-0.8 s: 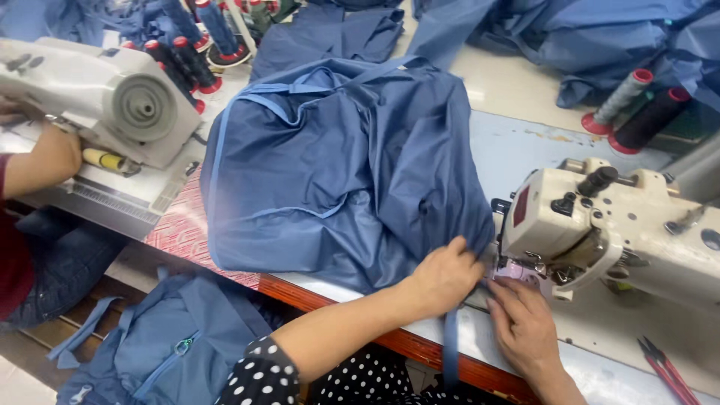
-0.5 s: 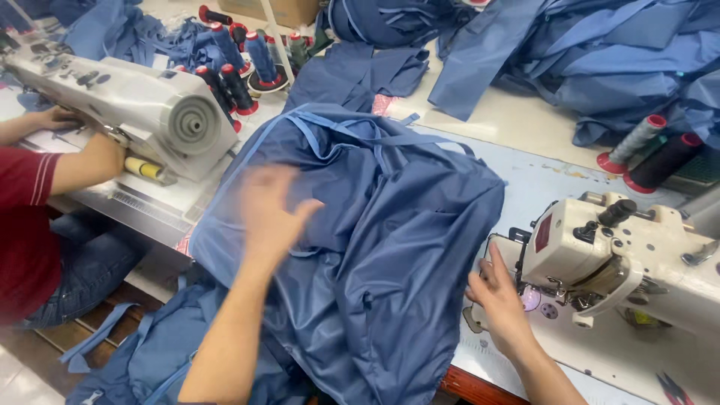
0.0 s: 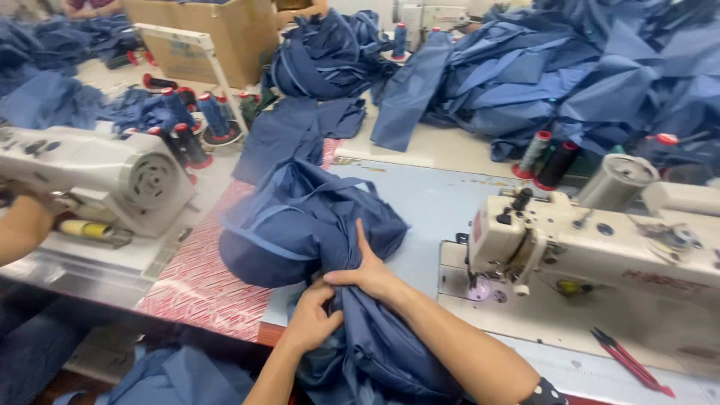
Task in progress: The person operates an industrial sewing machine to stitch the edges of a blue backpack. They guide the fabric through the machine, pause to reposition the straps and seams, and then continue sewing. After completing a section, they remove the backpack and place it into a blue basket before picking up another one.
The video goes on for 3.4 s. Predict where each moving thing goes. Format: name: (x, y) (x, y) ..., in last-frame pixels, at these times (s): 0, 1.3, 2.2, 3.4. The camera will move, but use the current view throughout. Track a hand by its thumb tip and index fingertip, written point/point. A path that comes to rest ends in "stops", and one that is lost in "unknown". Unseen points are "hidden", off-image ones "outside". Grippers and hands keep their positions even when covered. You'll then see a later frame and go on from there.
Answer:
blue backpack with light blue trim: (332, 270) hidden outside hidden
left hand: (341, 309)/(336, 299) (523, 391)/(535, 380) outside outside

